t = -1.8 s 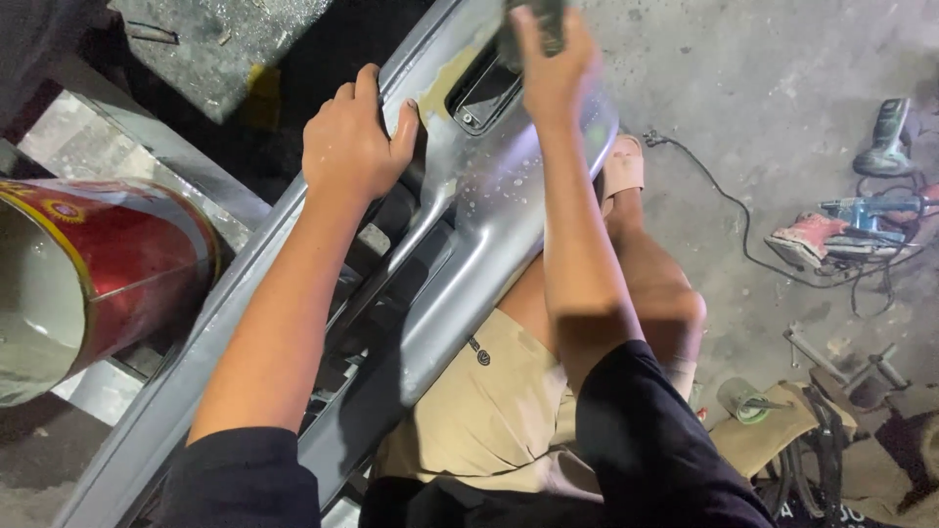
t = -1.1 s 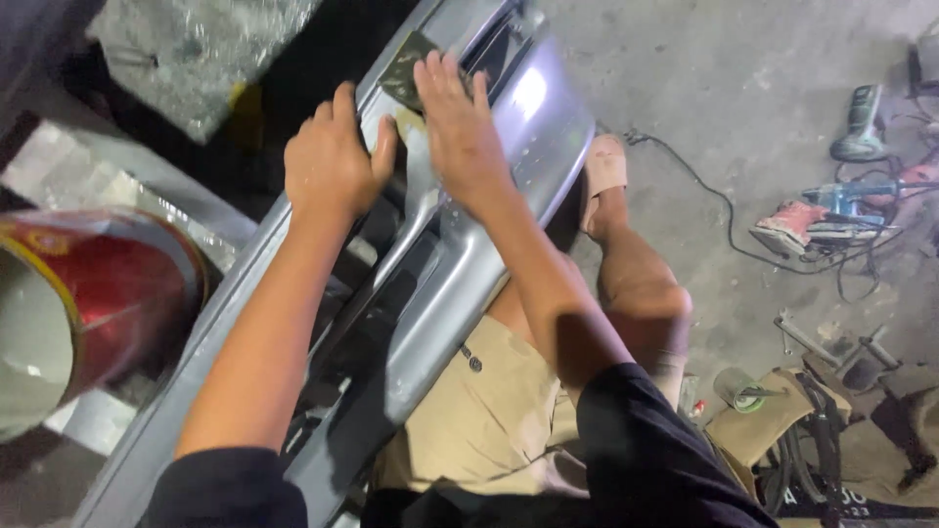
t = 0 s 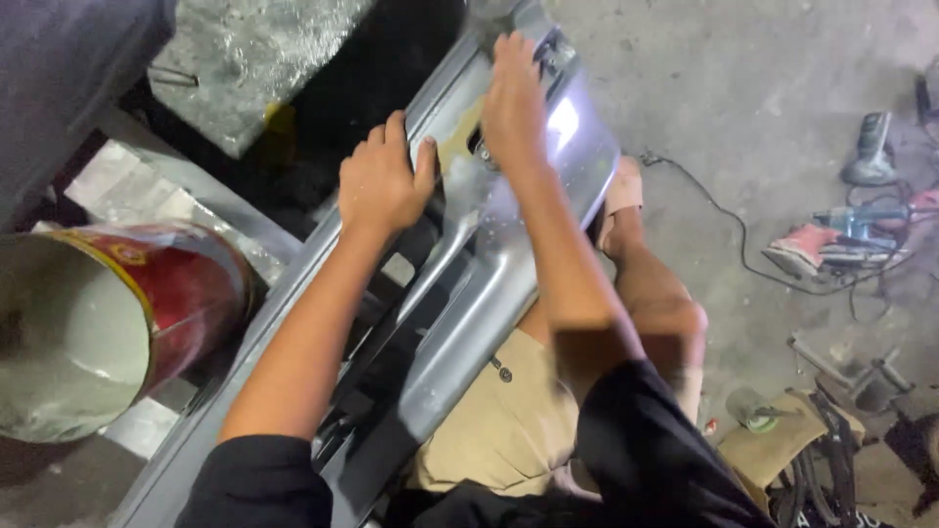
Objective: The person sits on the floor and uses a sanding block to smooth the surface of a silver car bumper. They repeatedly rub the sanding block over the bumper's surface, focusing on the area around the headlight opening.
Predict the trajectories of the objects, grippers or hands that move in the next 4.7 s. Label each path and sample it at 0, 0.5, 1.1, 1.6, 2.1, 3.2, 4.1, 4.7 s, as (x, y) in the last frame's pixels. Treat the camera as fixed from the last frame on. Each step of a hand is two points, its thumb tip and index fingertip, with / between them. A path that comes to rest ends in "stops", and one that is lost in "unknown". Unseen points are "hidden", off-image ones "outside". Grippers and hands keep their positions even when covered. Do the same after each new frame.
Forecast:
dark sanding block: (496, 25) (421, 144) (444, 116) (481, 68) (444, 135) (443, 135) (458, 126) (566, 76)
left hand: (425, 136)/(397, 110) (340, 99)/(331, 75) (368, 101)/(342, 76) (383, 107)/(348, 81) (379, 108)/(352, 87) (418, 114)/(384, 89) (410, 114)/(373, 85) (420, 123)/(377, 91)
right hand: (496, 75)/(494, 40) (444, 180)/(433, 134) (469, 159)/(454, 101) (490, 119)/(478, 82) (478, 160)/(452, 117) (474, 137)/(451, 115) (496, 143)/(463, 109) (574, 92)/(592, 79)

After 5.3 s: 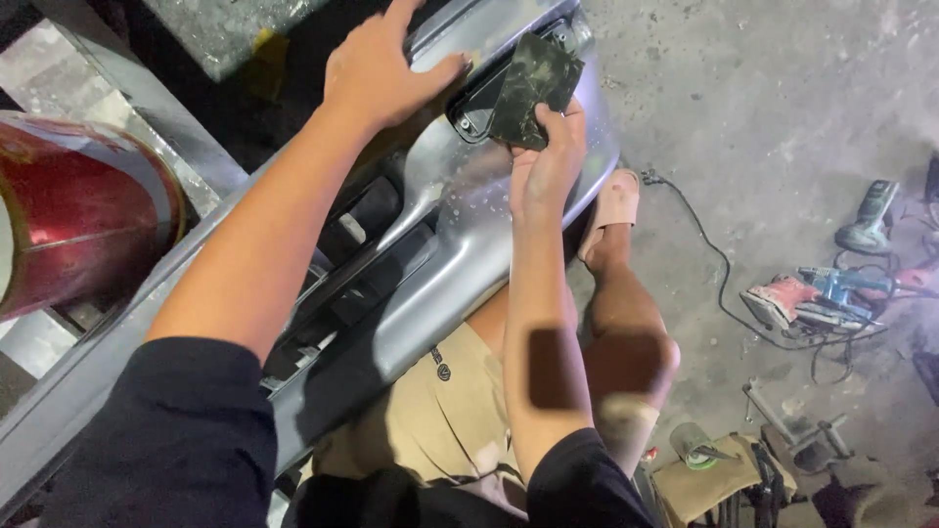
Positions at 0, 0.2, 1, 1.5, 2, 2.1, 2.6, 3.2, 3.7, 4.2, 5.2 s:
dark sanding block: (534, 91) (534, 92) (536, 88) (543, 87) (458, 106) (449, 117) (471, 108) (473, 112) (457, 128) (463, 110) (431, 125)
left hand: (458, 60)/(423, 6) (463, 58)/(432, 12) (446, 93)/(415, 48) (393, 92)/(355, 49) (390, 98)/(355, 108) (393, 97)/(357, 106) (403, 97)/(366, 93) (397, 94)/(362, 99) (396, 99)/(358, 95) (403, 100)/(360, 96) (378, 91)/(373, 75)
right hand: (538, 110)/(551, 89) (538, 109)/(547, 89) (540, 106)/(550, 83) (535, 97)/(567, 74) (482, 146)/(462, 101) (472, 154)/(449, 109) (454, 145)/(459, 118) (491, 123)/(481, 104) (444, 134)/(457, 103) (457, 131)/(463, 102) (423, 145)/(436, 91)

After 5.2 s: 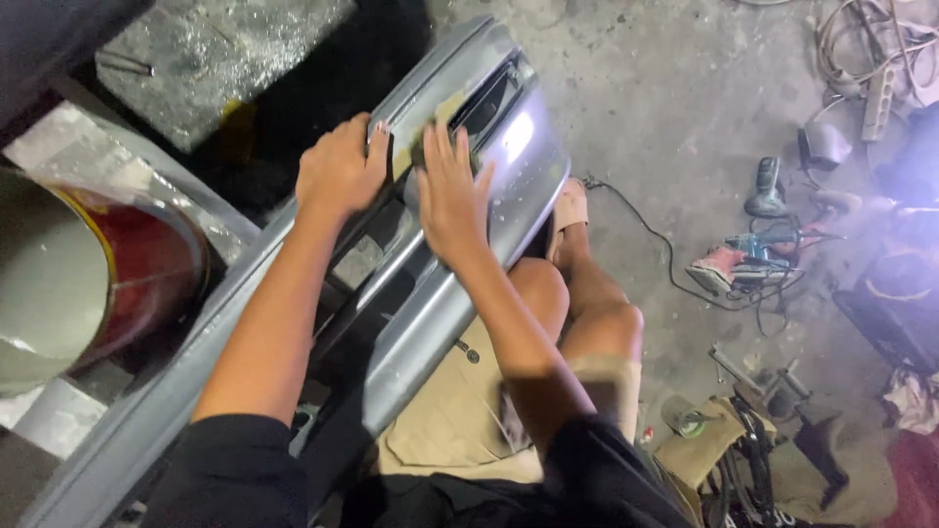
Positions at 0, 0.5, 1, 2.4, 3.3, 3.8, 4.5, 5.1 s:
dark sanding block: (425, 153) (426, 131) (440, 144) (452, 116) (452, 121) (455, 110) (449, 122) (449, 115)
right hand: (421, 170)/(426, 126) (422, 165)/(427, 121) (433, 159)/(446, 124) (444, 139)/(452, 107) (445, 135)/(452, 102) (451, 127)/(463, 95) (441, 141)/(451, 105) (436, 137)/(450, 103)

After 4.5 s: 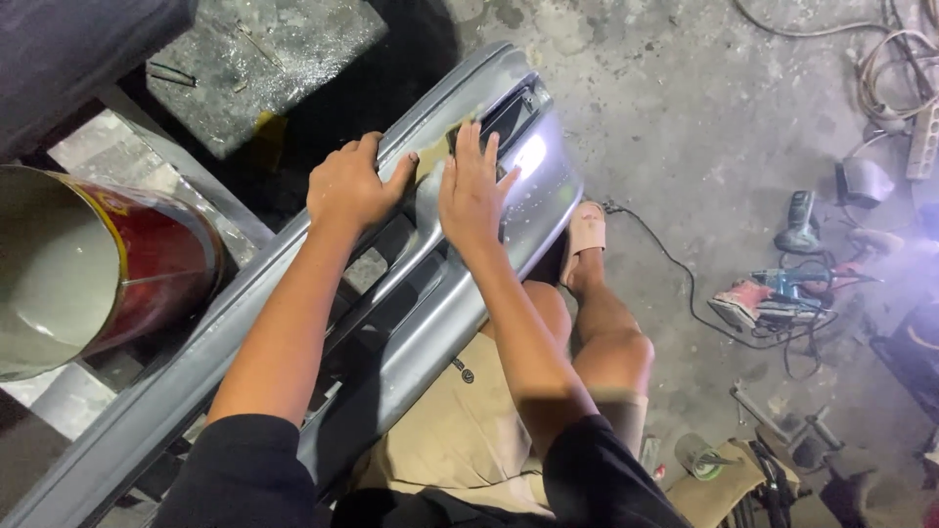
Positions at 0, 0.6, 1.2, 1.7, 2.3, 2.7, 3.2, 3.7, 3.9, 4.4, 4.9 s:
dark sanding block: (459, 141) (460, 134) (473, 120) (447, 152) (484, 226) (485, 223) (486, 221) (501, 216) (519, 166) (461, 138) (450, 152)
left hand: (408, 155)/(378, 138) (409, 152)/(379, 136) (410, 155)/(379, 138) (409, 151)/(378, 136) (424, 168)/(395, 109) (463, 128)/(427, 74) (456, 133)/(411, 59) (422, 153)/(372, 109) (419, 150)/(379, 119) (417, 146)/(381, 129) (418, 151)/(383, 134)
right hand: (450, 159)/(462, 125) (445, 154)/(461, 122) (459, 143)/(473, 108) (443, 168)/(451, 140) (510, 219)/(480, 201) (509, 214)/(478, 203) (512, 212)/(478, 199) (525, 215)/(505, 195) (519, 185)/(521, 161) (453, 154)/(462, 121) (448, 166)/(455, 131)

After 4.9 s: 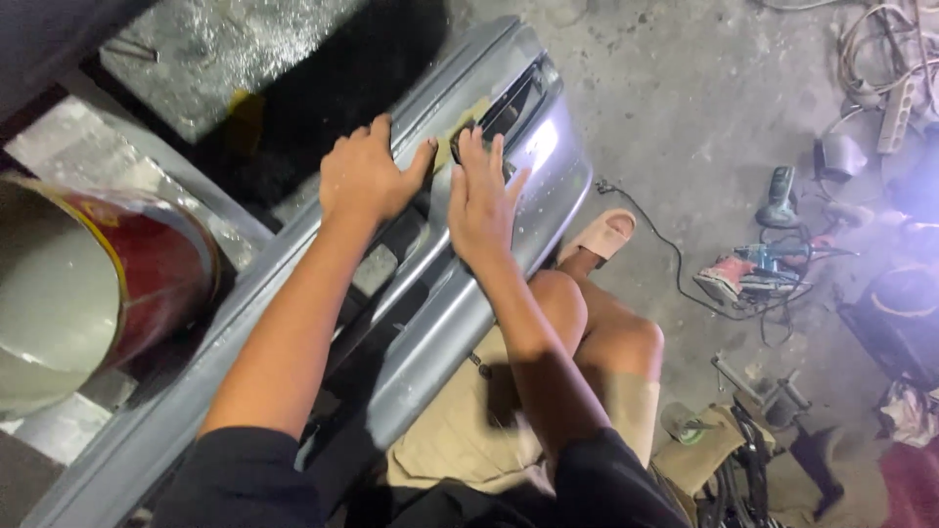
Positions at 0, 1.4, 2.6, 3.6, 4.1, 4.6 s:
dark sanding block: (464, 145) (453, 149) (461, 131) (459, 158) (460, 141) (469, 127)
right hand: (461, 160)/(468, 122) (454, 162)/(462, 127) (454, 165)/(460, 127) (458, 176)/(458, 143) (456, 167)/(463, 130) (460, 157)/(467, 118)

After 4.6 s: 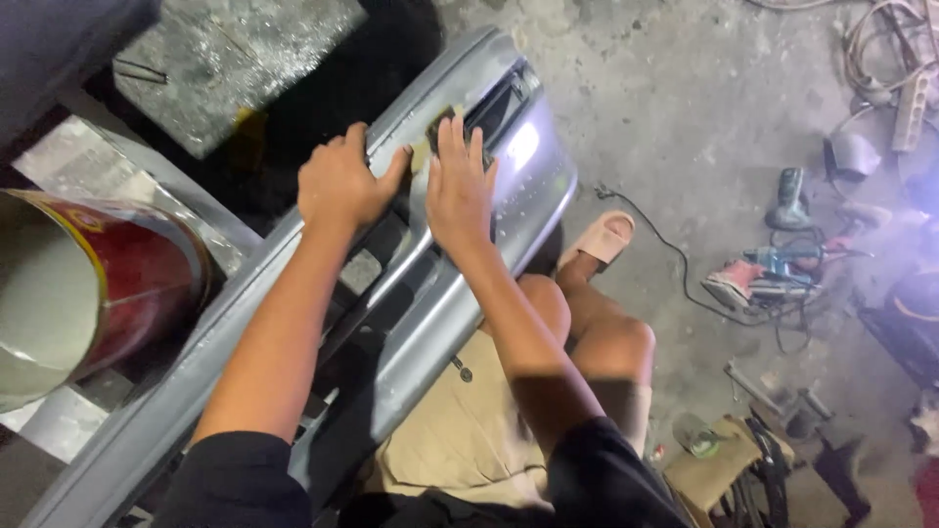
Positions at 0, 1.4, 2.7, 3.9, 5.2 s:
dark sanding block: (443, 133) (441, 153) (492, 235) (488, 231) (530, 217)
left hand: (405, 150)/(364, 131) (406, 152)/(366, 137) (442, 129)/(383, 120) (440, 129)/(378, 114) (397, 142)/(361, 137)
right hand: (435, 163)/(441, 125) (436, 170)/(444, 138) (509, 236)/(507, 265) (508, 230)/(493, 222) (544, 218)/(540, 212)

